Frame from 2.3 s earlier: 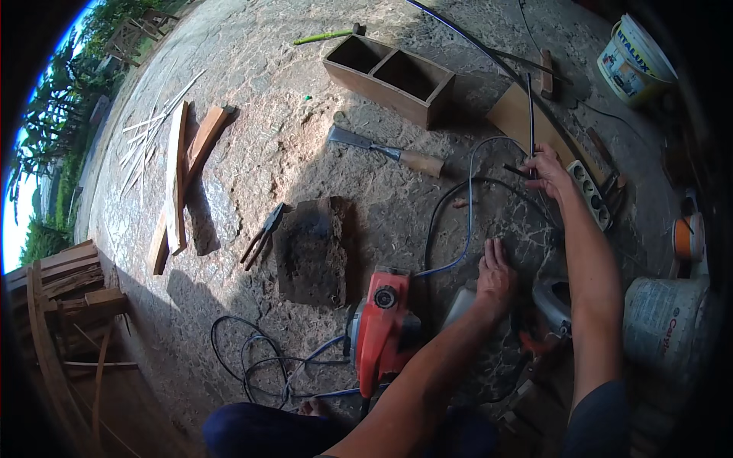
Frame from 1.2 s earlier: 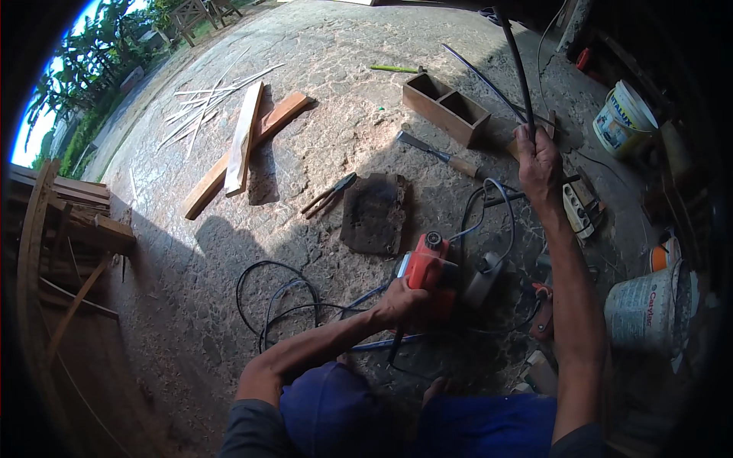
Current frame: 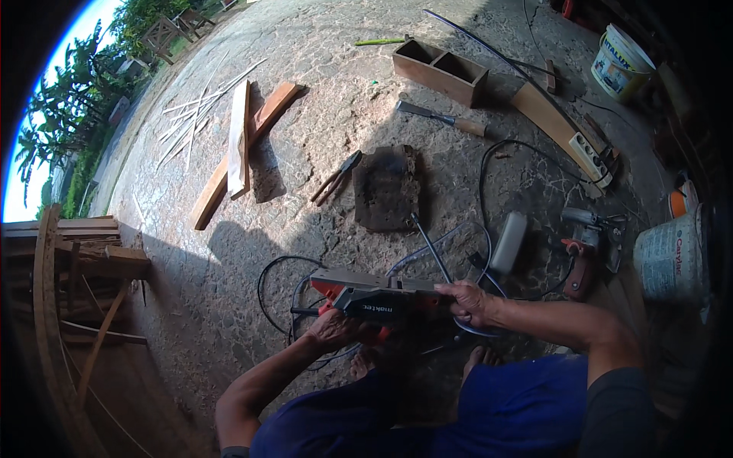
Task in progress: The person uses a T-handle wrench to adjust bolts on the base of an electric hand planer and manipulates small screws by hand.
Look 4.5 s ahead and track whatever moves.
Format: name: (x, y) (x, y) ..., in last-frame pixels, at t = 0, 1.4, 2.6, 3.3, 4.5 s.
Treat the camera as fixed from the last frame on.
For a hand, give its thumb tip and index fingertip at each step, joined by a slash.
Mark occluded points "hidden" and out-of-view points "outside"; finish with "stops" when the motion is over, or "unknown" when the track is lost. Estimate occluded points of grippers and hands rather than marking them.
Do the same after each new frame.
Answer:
red electric hand planer: (376, 302) (381, 319) (381, 319) (370, 313) (370, 312)
metal T-handle wrench: (444, 269) (365, 250) (388, 248) (435, 212) (420, 223)
left hand: (367, 329)/(373, 321) (325, 225)/(353, 236) (341, 244)/(370, 256) (400, 342)/(390, 331) (402, 344)/(394, 334)
right hand: (437, 288)/(437, 295) (444, 334)/(410, 277) (431, 259)/(426, 241) (445, 175)/(468, 183) (413, 171)/(429, 186)

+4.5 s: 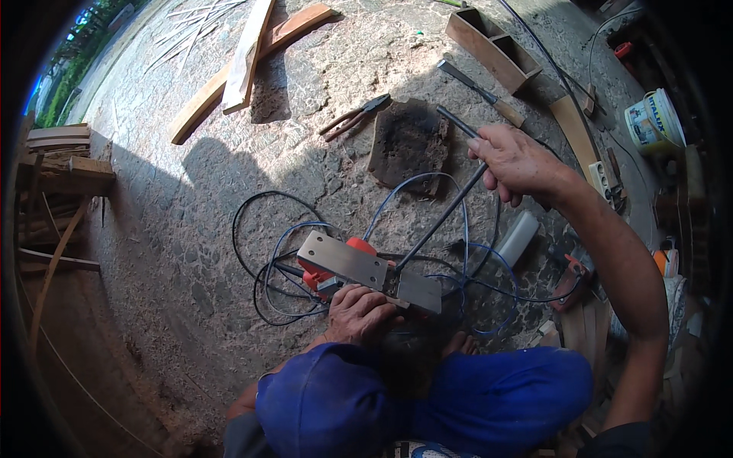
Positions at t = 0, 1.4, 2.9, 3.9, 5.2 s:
metal T-handle wrench: (460, 197) (434, 179) (424, 175) (421, 170) (436, 179)
left hand: (399, 321)/(394, 310) (430, 225)/(437, 211) (410, 241)/(406, 230) (398, 241)/(395, 234) (393, 264)/(393, 251)
right hand: (474, 139)/(481, 161) (456, 132)/(446, 115) (418, 172)/(428, 153) (410, 172)/(417, 152) (475, 146)/(461, 111)

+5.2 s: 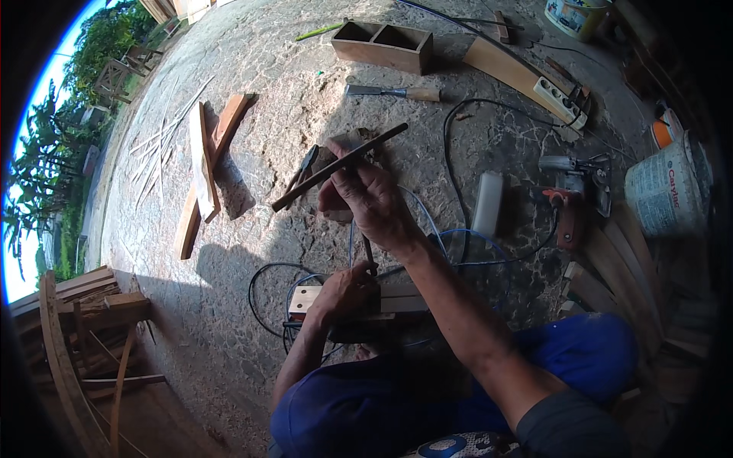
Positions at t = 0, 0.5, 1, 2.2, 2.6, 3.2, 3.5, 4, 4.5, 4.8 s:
metal T-handle wrench: (356, 204) (375, 203) (362, 195) (377, 225) (372, 212) (341, 217) (344, 203) (354, 217) stops
left hand: (373, 286)/(373, 274) (370, 267)/(372, 257) (373, 267)/(377, 258) (358, 233)/(368, 221) (312, 156)/(362, 149) (316, 149)/(337, 145) (281, 168)/(266, 152) (360, 273)/(373, 260) (376, 261)/(370, 243) (379, 283)/(376, 271)
right hand: (335, 172)/(326, 144) (354, 158)/(341, 146) (339, 123)/(323, 124) (342, 190)/(374, 175) (341, 164)/(355, 168) (298, 185)/(326, 187) (356, 146)/(336, 156) (352, 174)/(328, 198) (338, 213)/(340, 185) (329, 215)/(333, 187)

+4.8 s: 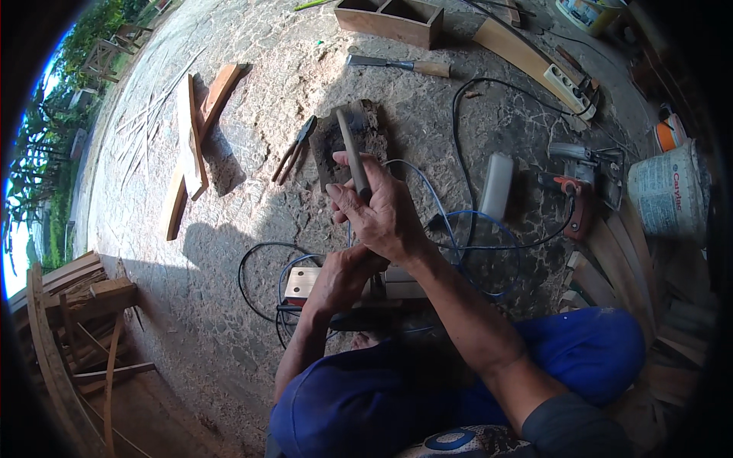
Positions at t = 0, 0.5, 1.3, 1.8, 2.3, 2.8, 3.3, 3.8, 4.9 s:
metal T-handle wrench: (363, 197) (361, 189) (360, 192) (370, 188) (350, 195) (390, 190) (404, 191) (374, 193) (357, 200)
left hand: (383, 266)/(379, 253) (384, 265)/(375, 259) (380, 267)/(367, 266) (370, 271)/(376, 258) (372, 249)/(377, 239) (391, 266)/(393, 257) (384, 220)/(405, 214) (290, 124)/(310, 122) (378, 266)/(380, 253)
right hand: (333, 191)/(337, 160) (329, 186)/(337, 157) (336, 160)/(332, 160) (354, 130)/(331, 119) (320, 130)/(316, 106) (348, 156)/(384, 144) (382, 136)/(410, 155) (365, 142)/(373, 122) (315, 189)/(324, 163)

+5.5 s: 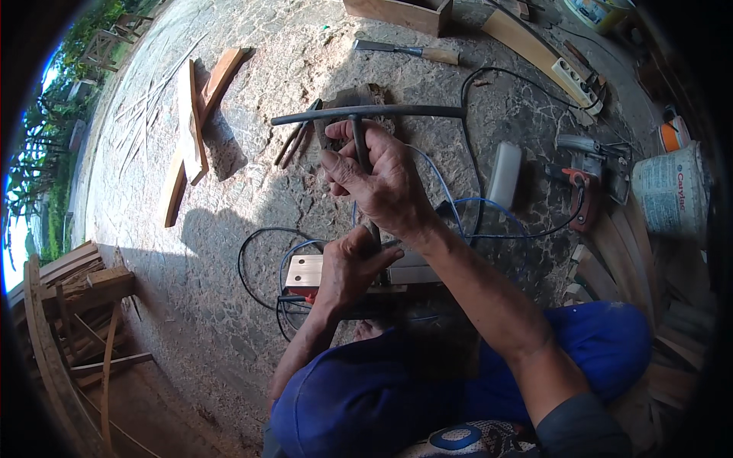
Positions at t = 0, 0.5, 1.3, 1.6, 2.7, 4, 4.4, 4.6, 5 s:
metal T-handle wrench: (364, 166) (367, 163) (365, 168) (367, 173) (421, 148) (437, 151) (431, 151) (421, 145) (390, 136)
small metal blade plate with holes: (384, 270) (384, 270) (384, 270) (384, 270) (384, 270) hidden (362, 219) (340, 180) (337, 181)
left hand: (388, 252)/(376, 252) (392, 260)/(381, 258) (387, 271)/(381, 261) (382, 282)/(384, 269) (370, 252)/(370, 237) (376, 250)/(371, 252) (347, 204)/(346, 199) (324, 176)/(319, 172) (358, 225)/(354, 214)
right hand: (326, 157)/(331, 141) (324, 149)/(329, 132) (324, 140)/(324, 133) (345, 117)/(328, 130) (421, 79)/(396, 86) (417, 94)/(401, 102) (423, 96)/(410, 89) (412, 98)/(415, 70) (379, 117)/(387, 98)

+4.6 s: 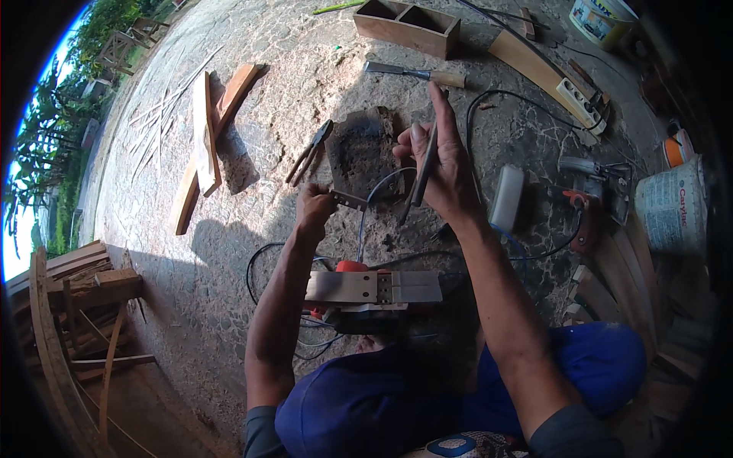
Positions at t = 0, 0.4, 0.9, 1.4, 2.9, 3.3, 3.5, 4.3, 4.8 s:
metal T-handle wrench: (424, 172) (394, 163) (400, 156) (410, 179) (369, 179) (364, 170) (353, 176) (337, 184) (347, 184)
left hand: (333, 196)/(329, 192) (364, 244)/(361, 234) (380, 327)/(386, 314) (384, 326)/(381, 311) (292, 133)/(320, 131) (285, 138)/(315, 134) (300, 148)/(313, 134) (356, 237)/(358, 232) (376, 236)/(370, 220)
right hand: (416, 126)/(419, 99) (385, 144)/(393, 126) (384, 139)/(411, 132) (387, 134)/(421, 151) (355, 145)/(373, 137) (343, 145)/(365, 135) (330, 148)/(357, 139) (329, 145)/(320, 158) (326, 159)/(316, 169)

